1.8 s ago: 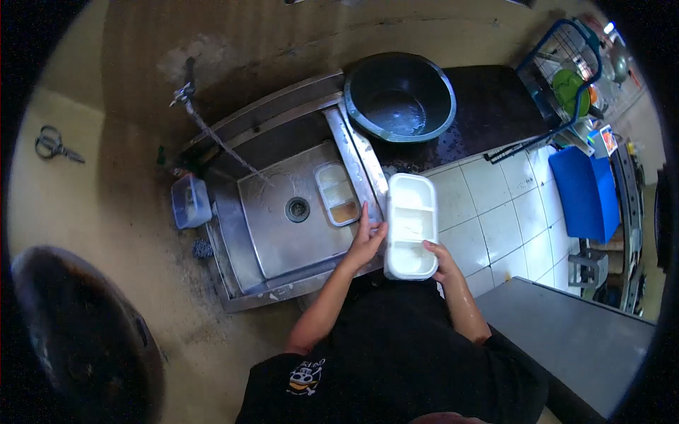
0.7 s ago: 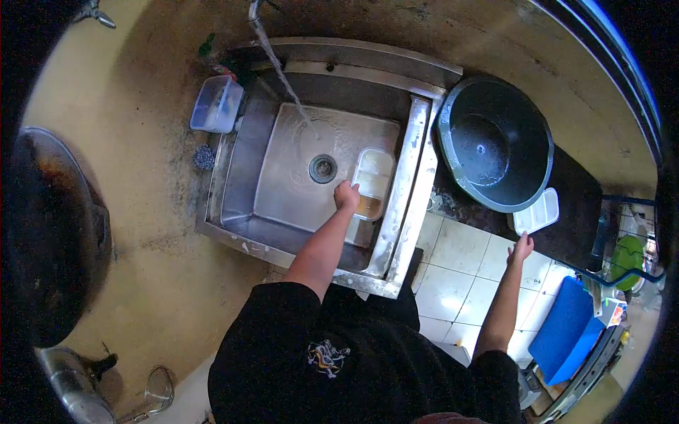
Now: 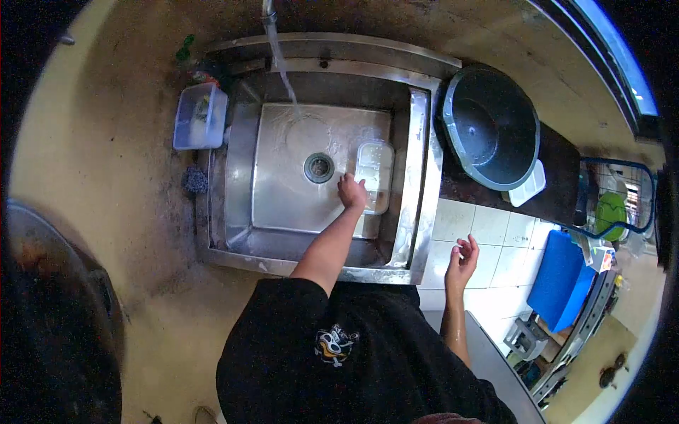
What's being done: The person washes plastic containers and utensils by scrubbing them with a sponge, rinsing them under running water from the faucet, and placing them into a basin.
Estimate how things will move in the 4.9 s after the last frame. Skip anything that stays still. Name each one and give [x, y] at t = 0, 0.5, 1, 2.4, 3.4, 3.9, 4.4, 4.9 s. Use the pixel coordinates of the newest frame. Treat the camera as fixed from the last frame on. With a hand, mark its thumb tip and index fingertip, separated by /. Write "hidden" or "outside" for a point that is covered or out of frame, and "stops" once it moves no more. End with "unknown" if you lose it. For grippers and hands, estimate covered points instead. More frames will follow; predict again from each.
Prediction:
white divided plastic container: [373, 177] [371, 178] [348, 159] [316, 88] [298, 96] [302, 100] [288, 110] [281, 114]
clear plastic lid: [373, 175] [284, 196] [269, 192] hidden hidden hidden hidden hidden
left hand: [362, 181]/[352, 178] [273, 200]/[268, 196] [288, 161]/[274, 157] [269, 111]/[275, 101] [248, 122]/[263, 110] [255, 127]/[262, 112] [245, 133]/[257, 121] [239, 137]/[251, 123]
right hand: [452, 247]/[465, 234] [365, 199]/[358, 206] [369, 184]/[372, 179] [280, 104]/[289, 97] [262, 113]/[288, 105] [256, 98]/[292, 97] [310, 87]/[321, 76] [297, 92]/[305, 86]

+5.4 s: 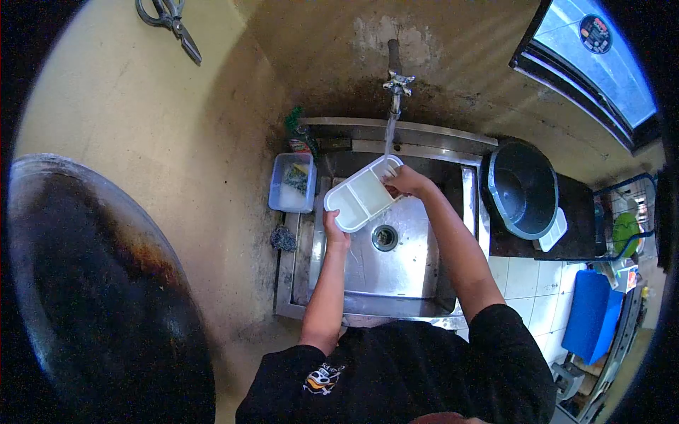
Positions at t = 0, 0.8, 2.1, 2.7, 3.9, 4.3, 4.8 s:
white divided plastic container: [365, 193] [370, 192] [366, 203] [366, 209] [375, 199] [385, 198] [370, 196]
small white plastic utensils: [389, 171] [415, 159] [420, 185] [397, 197] hidden hidden [406, 152]
left hand: [333, 210]/[336, 199] [336, 210]/[340, 199] [332, 213]/[328, 201] [347, 213]/[328, 201] [395, 219]/[376, 184] [400, 217]/[381, 181] [339, 207]/[335, 195]
right hand: [380, 180]/[386, 181] [401, 164]/[401, 167] [410, 191]/[411, 194] [389, 203]/[390, 203] [366, 212]/[361, 209] [372, 204]/[369, 202] [394, 151]/[382, 157]

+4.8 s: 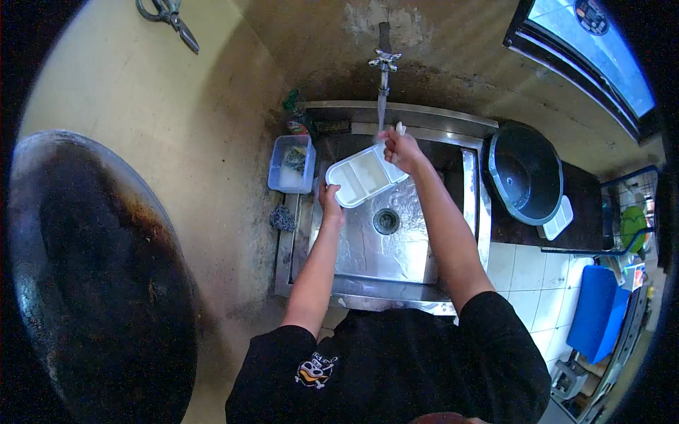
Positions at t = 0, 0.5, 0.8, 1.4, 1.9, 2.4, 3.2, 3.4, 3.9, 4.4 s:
white divided plastic container: [366, 175] [365, 167] [378, 160] [383, 212] [406, 252] stops
small white plastic utensils: [400, 130] [415, 85] [397, 55] [421, 197] [422, 223] [396, 209] [366, 215] [366, 211] [349, 221] [353, 224]
left hand: [335, 185]/[332, 175] [328, 180]/[335, 172] [344, 172]/[347, 162] [359, 217]/[359, 209] [385, 248]/[382, 242] [382, 220]/[389, 228] [346, 211]/[356, 211] [357, 211]/[362, 213] [345, 214]/[350, 215] [344, 213]/[353, 216]
right hand: [388, 129]/[376, 136] [400, 79]/[394, 87] [392, 60]/[398, 60] [413, 194]/[412, 204] [422, 212]/[413, 218] [393, 197]/[381, 205] [370, 216]/[369, 212] [368, 214]/[372, 214] [372, 201]/[365, 203] [362, 225]/[354, 214]

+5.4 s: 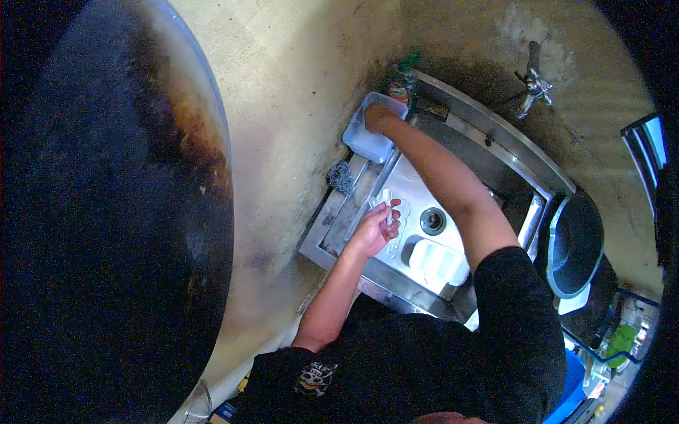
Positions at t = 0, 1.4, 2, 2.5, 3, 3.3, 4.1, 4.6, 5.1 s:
white divided plastic container: [438, 262] [438, 262] [438, 262] [438, 262] [443, 261] [449, 261] [471, 238] [486, 233] [498, 240]
small white plastic utensils: [385, 206] hidden hidden [410, 193] [408, 183] stops
yellow-green sponge: hidden [450, 220] [443, 239] [438, 272] [428, 259] [429, 261] [439, 247] [475, 227] hidden
left hand: [388, 207]/[398, 201] [448, 233]/[453, 227] [440, 253]/[443, 255] [409, 201]/[404, 192] [417, 251]/[408, 242] [425, 254]/[423, 243] [435, 231]/[439, 210] [462, 239]/[469, 215] [490, 255]/[491, 230]
right hand: [370, 121]/[370, 116] [446, 221]/[457, 203] [460, 224]/[441, 226] [440, 266]/[440, 263] [426, 258]/[433, 254] [437, 258]/[440, 258] [445, 248]/[441, 237] [466, 235]/[471, 229] [477, 228]/[464, 209]

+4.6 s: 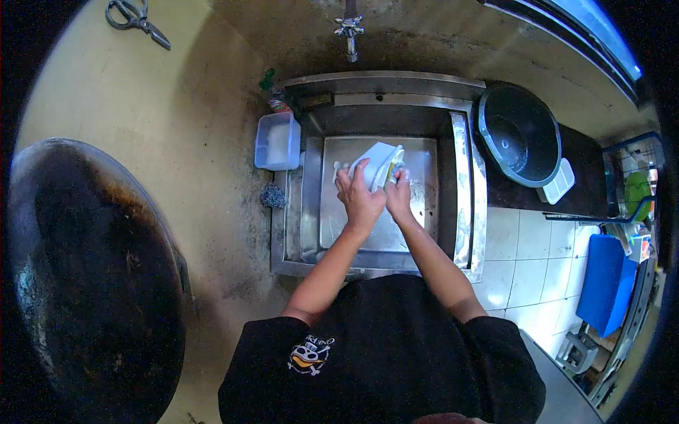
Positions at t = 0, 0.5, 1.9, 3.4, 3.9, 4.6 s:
white divided plastic container: [376, 165] [385, 163] [395, 189] [389, 198] [391, 195] [385, 190]
yellow-green sponge: [396, 171] hidden [395, 178] [422, 178] [423, 171] [419, 177]
left hand: [375, 185]/[365, 162] [405, 182]/[388, 161] [364, 207]/[359, 183] [353, 211]/[360, 188] [358, 212]/[365, 189] [352, 200]/[360, 181]
right hand: [390, 182]/[393, 174] [400, 170]/[377, 162] [391, 185]/[386, 181] [421, 190]/[423, 187] [421, 175]/[418, 174] [423, 180]/[417, 172]

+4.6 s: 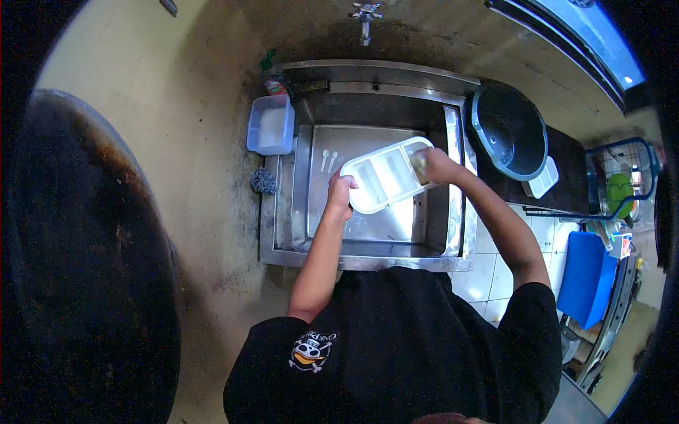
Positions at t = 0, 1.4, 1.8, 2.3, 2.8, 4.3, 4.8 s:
white divided plastic container: [387, 175] [396, 193] [390, 205] stops
clear plastic lid: [331, 198] [331, 198] [331, 198] [332, 194] [352, 149] [353, 143] [349, 154]
yellow-green sponge: [418, 164] [383, 207] [419, 229] [424, 236] [356, 162] [372, 162] [261, 112]
left hand: [354, 184]/[361, 165] [366, 192]/[367, 192] [357, 200]/[343, 202] [342, 207]/[316, 207] [345, 160]/[350, 151] [344, 144]/[359, 151] [333, 149]/[334, 146]
right hand: [422, 168]/[416, 159] [383, 204]/[382, 201] [418, 227]/[417, 221] [424, 232]/[423, 228] [357, 180]/[354, 156] [373, 169]/[372, 159] [273, 119]/[271, 102]

